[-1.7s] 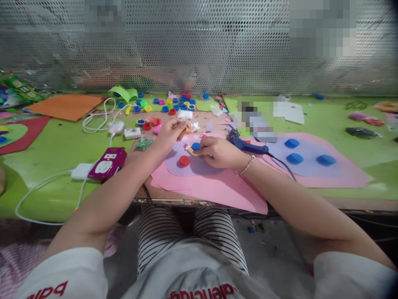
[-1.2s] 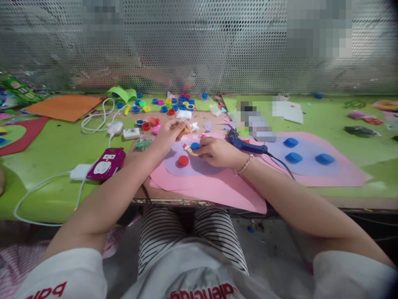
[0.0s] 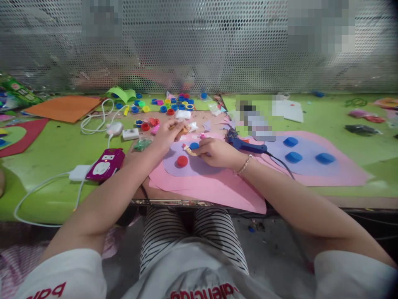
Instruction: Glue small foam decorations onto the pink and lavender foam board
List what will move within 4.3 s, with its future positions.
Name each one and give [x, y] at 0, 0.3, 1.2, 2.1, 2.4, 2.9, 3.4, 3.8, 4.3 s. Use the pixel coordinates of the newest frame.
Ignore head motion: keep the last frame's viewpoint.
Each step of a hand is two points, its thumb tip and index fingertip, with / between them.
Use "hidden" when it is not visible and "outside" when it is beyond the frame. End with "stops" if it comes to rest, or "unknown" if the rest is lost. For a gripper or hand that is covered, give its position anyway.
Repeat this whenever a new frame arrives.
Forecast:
small clear bag of orange clay: [183, 129] [183, 129] [189, 135] [194, 141] [194, 141] [194, 146] [195, 143] stops
left hand: [185, 121]/[182, 129] [185, 121]/[182, 129] [190, 129]/[188, 134] [201, 144]/[196, 146] [200, 141]/[195, 145] [202, 146]/[195, 149] [200, 142]/[195, 145] [199, 142]/[194, 145] [196, 139]/[193, 143]
right hand: [204, 154]/[193, 157] [204, 153]/[193, 157] [203, 135]/[201, 138] [199, 142]/[203, 148] [202, 141]/[203, 146] [198, 146]/[206, 152] [202, 141]/[206, 147] [203, 144]/[204, 148] [203, 137]/[203, 143]

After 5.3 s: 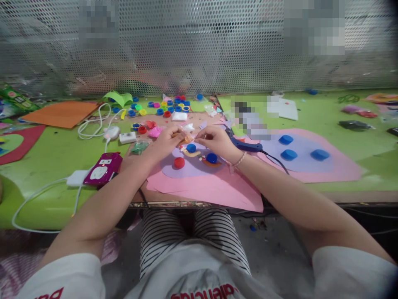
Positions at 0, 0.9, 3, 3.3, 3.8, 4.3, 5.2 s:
right hand: [195, 140]/[198, 141] [197, 144]/[204, 150] [201, 134]/[208, 142] [197, 140]/[204, 146] [194, 142]/[198, 148] [194, 140]/[201, 148] [195, 143]/[196, 149]

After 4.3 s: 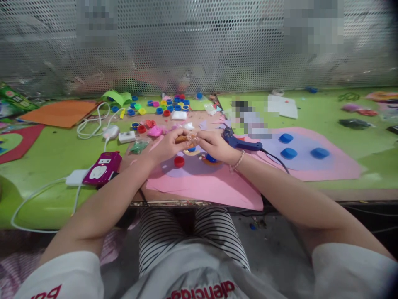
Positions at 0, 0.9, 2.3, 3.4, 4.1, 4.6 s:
left hand: [194, 145]/[190, 141] [193, 145]/[190, 141] [185, 135]/[184, 132] stops
right hand: [194, 139]/[201, 147] [194, 142]/[196, 148] [194, 137]/[197, 136] [195, 146]/[198, 147] [194, 149]/[196, 153] [197, 149]/[195, 151]

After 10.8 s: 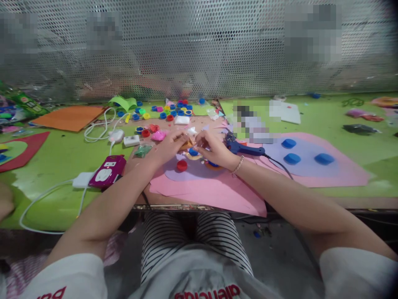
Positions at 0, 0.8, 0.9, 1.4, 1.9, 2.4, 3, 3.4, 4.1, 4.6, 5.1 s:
small clear bag of orange clay: [188, 143] [185, 144] [185, 144] [186, 144] [181, 141] [184, 143] [185, 144] [188, 145] [190, 141] [207, 123] [203, 120]
left hand: [190, 135]/[188, 143] [188, 136]/[194, 138] [189, 136]/[194, 140] [190, 137]/[191, 145] [184, 129]/[187, 133] [188, 131]/[189, 138] [186, 134]/[186, 138] [190, 138]/[190, 143] [186, 133]/[187, 134] [164, 130]/[163, 124] [177, 142]/[182, 141]
right hand: [195, 149]/[197, 144] [195, 152]/[184, 144] [194, 153]/[184, 147] [192, 158]/[182, 153] [195, 153]/[183, 143] [193, 157]/[179, 148] [194, 145]/[193, 144] [194, 148]/[198, 148] [198, 138]/[203, 140] [213, 122]/[217, 127] [204, 140]/[203, 137]

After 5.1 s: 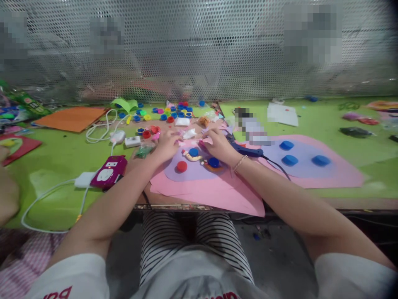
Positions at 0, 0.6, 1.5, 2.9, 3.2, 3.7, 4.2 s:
left hand: [177, 143]/[182, 142] [178, 145]/[180, 143] [173, 143]/[172, 140] [166, 142]/[169, 137] [166, 142]/[166, 135] [162, 142]/[165, 135] [178, 140]/[183, 136]
right hand: [204, 141]/[203, 138] [210, 143]/[207, 141] [210, 147]/[205, 144] [209, 148]/[207, 147] [210, 149]/[206, 146] [208, 149]/[206, 148] [206, 148]/[204, 146]

